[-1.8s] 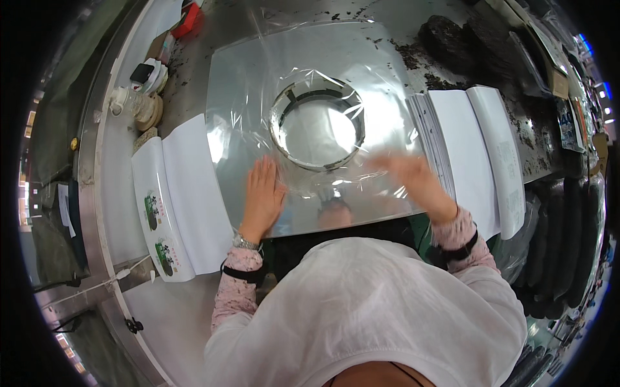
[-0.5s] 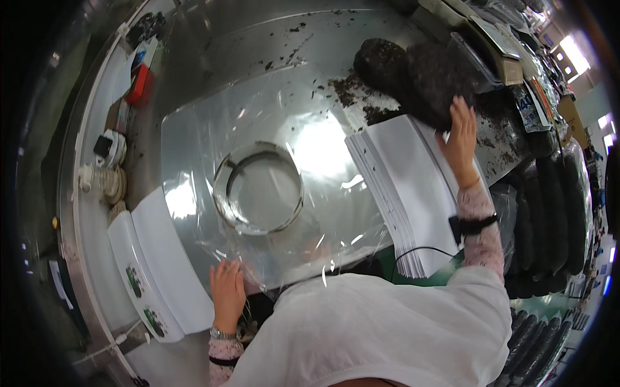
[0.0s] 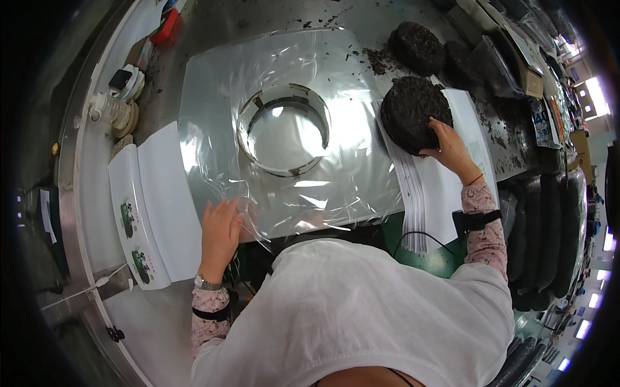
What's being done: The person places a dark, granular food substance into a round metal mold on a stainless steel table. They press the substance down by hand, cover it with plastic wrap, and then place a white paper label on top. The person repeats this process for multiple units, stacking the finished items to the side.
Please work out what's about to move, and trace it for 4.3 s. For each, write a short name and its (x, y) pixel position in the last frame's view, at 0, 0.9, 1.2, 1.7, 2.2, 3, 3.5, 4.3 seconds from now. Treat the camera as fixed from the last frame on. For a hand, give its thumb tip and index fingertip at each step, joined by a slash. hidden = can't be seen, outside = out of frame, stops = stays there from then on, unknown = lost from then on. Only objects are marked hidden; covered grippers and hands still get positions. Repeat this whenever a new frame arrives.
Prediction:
clear plastic wrap sheet: (291, 140) (268, 153) (268, 153) (287, 137) (283, 162) (294, 170) (288, 164) (287, 161)
dark round seaweed cake: (417, 114) (287, 125) (286, 124) (288, 127) (290, 160) (293, 165) (295, 166) (298, 168)
left hand: (238, 217)/(235, 204) (253, 210)/(230, 185) (277, 159)/(243, 116) (292, 161)/(267, 119) (328, 215)/(324, 202) (359, 265)/(356, 260) (195, 200)/(198, 202) (191, 114)/(182, 104)
right hand: (424, 151)/(429, 122) (320, 161)/(295, 142) (318, 165)/(294, 118) (309, 150)/(289, 107) (317, 179)/(301, 133) (313, 189)/(299, 139) (288, 190)/(273, 154) (288, 192)/(275, 154)

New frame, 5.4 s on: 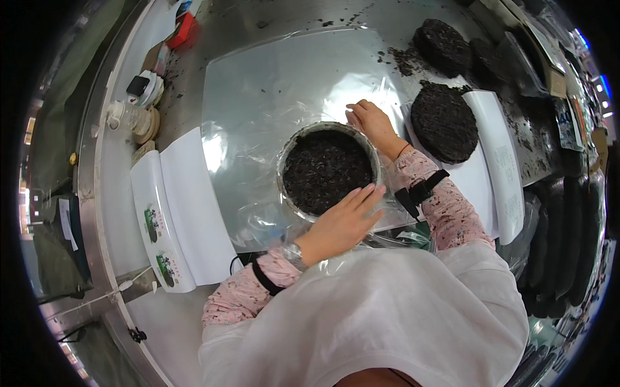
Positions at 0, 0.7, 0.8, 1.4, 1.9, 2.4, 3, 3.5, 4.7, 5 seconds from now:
dark round seaweed cake: (444, 122) (443, 120) (425, 111) (327, 171) (331, 173) (331, 173) hidden hidden hidden hidden
dark round seaweed cake: hidden hidden hidden (439, 128) (442, 124) (348, 151) (327, 172) (323, 175) (323, 173) (321, 161)
left hand: (362, 215)/(368, 195) (357, 216)/(365, 198) (325, 200)/(326, 179) (335, 208)/(309, 155) (298, 160)/(287, 141) (306, 146)/(291, 119) (324, 159)/(298, 123) (337, 192)/(335, 182) (316, 205)/(318, 198) (309, 237)/(309, 222)
right hand: (351, 117)/(350, 107) (443, 136)/(451, 115) (431, 140)/(440, 111) (342, 198)/(336, 152) (421, 152)/(428, 112) (410, 131)/(396, 131) (350, 153)/(360, 128) (353, 154)/(358, 130) (318, 203)/(304, 165) (317, 186)/(297, 151)

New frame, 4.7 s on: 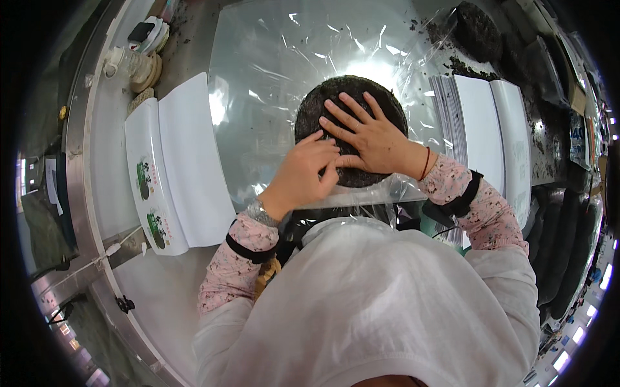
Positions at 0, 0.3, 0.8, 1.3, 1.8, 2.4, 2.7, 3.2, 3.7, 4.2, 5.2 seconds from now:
clear plastic wrap sheet: (349, 134) (344, 124) (341, 125) (350, 135) (353, 140) (363, 154) (370, 135) (372, 132) (369, 129) (371, 125) (366, 149)
dark round seaweed cake: (351, 130) (348, 115) (348, 115) (349, 114) (349, 114) (369, 151) stops
left hand: (334, 165)/(336, 158) (317, 200)/(320, 184) (289, 197)/(298, 188) (325, 209)/(335, 198) (415, 229)/(431, 217) (369, 212)/(312, 132) (366, 163)/(362, 131) (353, 164)/(357, 148) (384, 172)/(369, 122) (380, 162)/(367, 122) (364, 155)/(362, 129)
right hand: (335, 163)/(323, 120) (334, 145)/(317, 104) unknown

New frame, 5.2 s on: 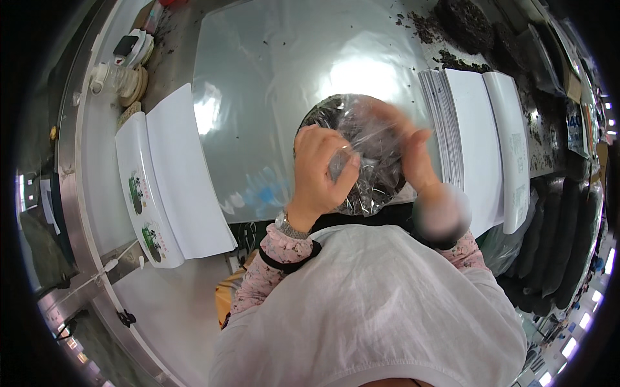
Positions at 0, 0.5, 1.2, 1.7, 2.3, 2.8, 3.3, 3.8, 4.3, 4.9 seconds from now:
round white text label: hidden hidden hidden (509, 141) (427, 147) (362, 146) (352, 152) stops
left hand: (352, 159)/(347, 133) (358, 163)/(351, 124) (363, 172)/(364, 153) (361, 171)/(363, 150) (365, 174)/(367, 151) (363, 176)/(368, 154) (364, 183)/(362, 145) (327, 177)/(330, 153) (298, 118)/(305, 108) (315, 117)/(319, 110)
right hand: (419, 122)/(371, 118) (353, 138)/(355, 127) (413, 104)/(414, 97) (499, 159)/(500, 158) (435, 181)/(424, 150) (388, 190)/(377, 161) (347, 154)/(343, 116) (334, 172)/(326, 128) (318, 205)/(317, 140) (329, 187)/(318, 144)

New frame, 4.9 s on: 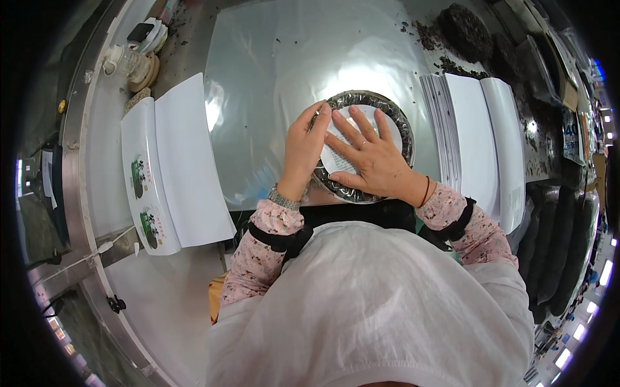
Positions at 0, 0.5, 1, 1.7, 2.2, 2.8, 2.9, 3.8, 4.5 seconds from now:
round metal ring mold: (357, 146) (379, 136) (263, 160) (260, 153) stops
clear plastic wrap sheet: (358, 146) (358, 146) (377, 140) (368, 150) (369, 151) (382, 190) (382, 190) (370, 149) hidden
dark round seaweed cake: (358, 146) (358, 146) (377, 140) (368, 150) (369, 151) (382, 190) (382, 190) (370, 149) hidden
round white text label: (360, 143) (360, 143) (378, 138) hidden hidden hidden hidden hidden hidden
round green and white label: (139, 177) (139, 177) (139, 177) (138, 179) (136, 197) (350, 135) (392, 148) (380, 147) hidden
left hand: (323, 111)/(326, 107) (378, 133)/(390, 115) (203, 153)/(200, 143) (162, 180)/(158, 178) (130, 210)/(137, 204) (325, 183)/(321, 160) (364, 191)/(372, 172) (382, 142)/(374, 110) (377, 188)/(389, 167)
right hand: (333, 179)/(325, 136) (358, 180)/(357, 139) (440, 131)/(425, 130) (392, 206)/(375, 182) (395, 204)/(377, 182) (454, 146)/(413, 133) (438, 128)/(415, 132) (400, 129)/(412, 112) outside

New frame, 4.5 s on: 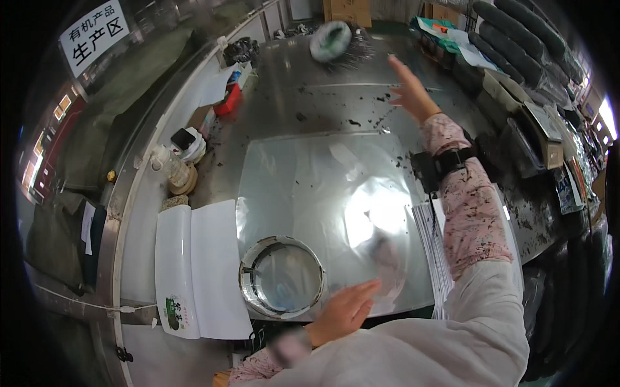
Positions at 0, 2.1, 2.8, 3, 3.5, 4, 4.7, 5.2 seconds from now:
clear plastic wrap sheet: hidden (336, 222) (334, 227) (333, 229) (330, 230) (331, 238) (335, 233) (333, 225)
dark round seaweed cake: hidden (444, 144) (435, 157) (434, 157) (437, 146) (327, 219) stops
left hand: (371, 305)/(378, 289) (289, 301)/(274, 275) (288, 303)/(270, 274) (289, 303)/(270, 276) (282, 302)/(269, 277) (280, 280)/(269, 257) (332, 245)/(312, 205) (330, 250)/(311, 210)
right hand: (390, 63)/(393, 65) (442, 170)/(450, 140) (441, 183)/(440, 156) (442, 180)/(439, 155) (447, 169)/(447, 144) (364, 234)/(347, 213) (343, 244)/(329, 194) (341, 247)/(327, 203)

